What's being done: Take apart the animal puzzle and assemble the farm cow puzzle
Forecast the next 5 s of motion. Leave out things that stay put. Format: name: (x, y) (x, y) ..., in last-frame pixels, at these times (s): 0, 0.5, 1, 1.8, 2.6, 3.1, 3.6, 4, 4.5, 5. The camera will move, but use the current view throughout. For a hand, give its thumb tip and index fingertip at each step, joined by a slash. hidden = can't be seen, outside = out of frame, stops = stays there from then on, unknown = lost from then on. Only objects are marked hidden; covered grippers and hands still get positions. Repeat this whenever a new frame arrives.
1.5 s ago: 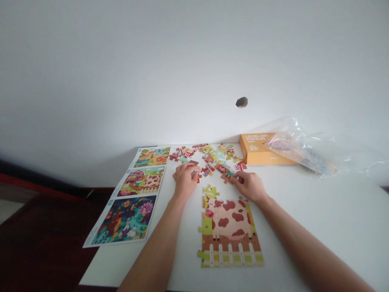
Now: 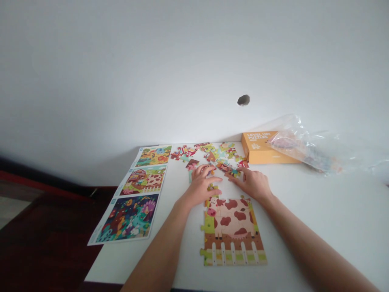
partly assembled cow puzzle: (233, 228) (233, 228) (234, 230) (245, 231) stops
teal and brown puzzle piece: (234, 174) (224, 179) (207, 170) (213, 187) (214, 192) (213, 179) (206, 164) (207, 168) (206, 170) (208, 167)
red barn door puzzle piece: (244, 164) (244, 164) (244, 164) (244, 164) (244, 164) (242, 164) (239, 168) (238, 170) (239, 174) (239, 174)
left hand: (220, 192)/(222, 181) (217, 178)/(220, 167) (203, 167)/(204, 162) (211, 179)/(214, 179) (213, 188)/(218, 185) (209, 178)/(209, 176) (205, 170)/(203, 165) (205, 172)/(206, 162) (207, 172)/(208, 170) (204, 171)/(205, 161)
right hand: (232, 177)/(238, 171) (226, 188)/(228, 176) (222, 214)/(214, 198) (231, 203)/(226, 195) (229, 207)/(220, 199) (240, 176)/(240, 167) (241, 176)/(242, 174) (239, 176)/(242, 171) (236, 179)/(242, 164) (242, 171)/(242, 173)

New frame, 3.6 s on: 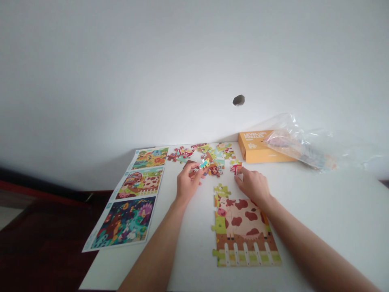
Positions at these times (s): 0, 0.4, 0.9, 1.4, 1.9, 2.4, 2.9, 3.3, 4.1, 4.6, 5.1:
red barn door puzzle piece: (236, 168) (236, 169) (237, 173) (236, 174) (237, 185) (234, 189) (235, 189) (236, 192) (233, 186) (234, 182) (224, 183)
left hand: (203, 171)/(200, 165) (203, 172)/(203, 162) (205, 173)/(206, 171) (201, 171)/(203, 162) (210, 179)/(214, 173) (220, 197)/(225, 193) (220, 198)/(224, 193) (219, 197)/(225, 193) (221, 197)/(226, 187) (221, 190)/(224, 176) (217, 182)/(221, 173)
right hand: (238, 176)/(240, 173) (237, 175)/(240, 170) (234, 179)/(239, 163) (240, 171)/(240, 172) (242, 180)/(238, 179) (240, 184)/(236, 183) (239, 181)/(236, 184) (240, 183)/(239, 187) (236, 179)/(235, 181) (237, 175)/(236, 177) (233, 178)/(231, 176)

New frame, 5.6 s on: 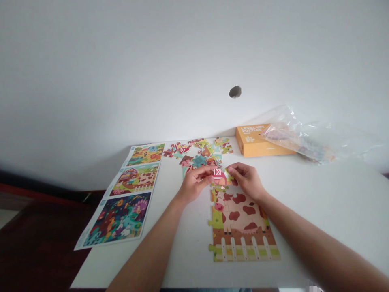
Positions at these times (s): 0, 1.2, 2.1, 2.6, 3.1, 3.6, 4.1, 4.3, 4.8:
red barn door puzzle piece: (219, 176) (215, 174) (215, 174) (215, 175) (213, 174) (211, 181) (205, 185) stops
left hand: (215, 178)/(217, 169) (209, 174)/(211, 167) (209, 176)/(210, 167) (208, 177)/(210, 168) (208, 175)/(208, 169) (209, 174)/(208, 175) (201, 175)/(205, 178) (202, 177)/(206, 179) (204, 175)/(208, 176)
right hand: (229, 169)/(227, 173) (229, 174)/(229, 182) (230, 177)/(233, 189) (229, 178)/(234, 189) (227, 178)/(234, 187) (224, 181)/(228, 188) (225, 179)/(227, 186) stops

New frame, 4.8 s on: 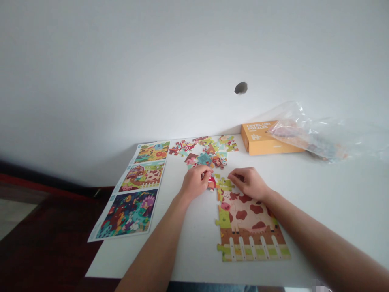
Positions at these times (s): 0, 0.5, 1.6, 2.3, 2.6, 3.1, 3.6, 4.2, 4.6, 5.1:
red barn door puzzle piece: (211, 182) (220, 177) (224, 172) (226, 166) stops
red and white puzzle piece: (219, 161) (219, 161) (219, 161) (214, 169) (214, 171) (213, 169) (213, 169) (225, 180) stops
left hand: (209, 172)/(213, 174) (215, 170)/(218, 169) (217, 175)/(215, 173) (217, 175)/(215, 165) (217, 176)/(215, 168) (215, 173)/(213, 168) (212, 173)/(210, 166) (225, 178)/(224, 178) (224, 176)/(220, 181) (223, 175)/(221, 180)
right hand: (230, 177)/(230, 181) (229, 177)/(234, 182) (235, 172)/(241, 178) (237, 167)/(242, 175) (237, 167)/(241, 174) (236, 166)/(240, 174) (237, 165)/(241, 173) (235, 166)/(238, 174) (235, 166)/(236, 173) (234, 166)/(237, 177)

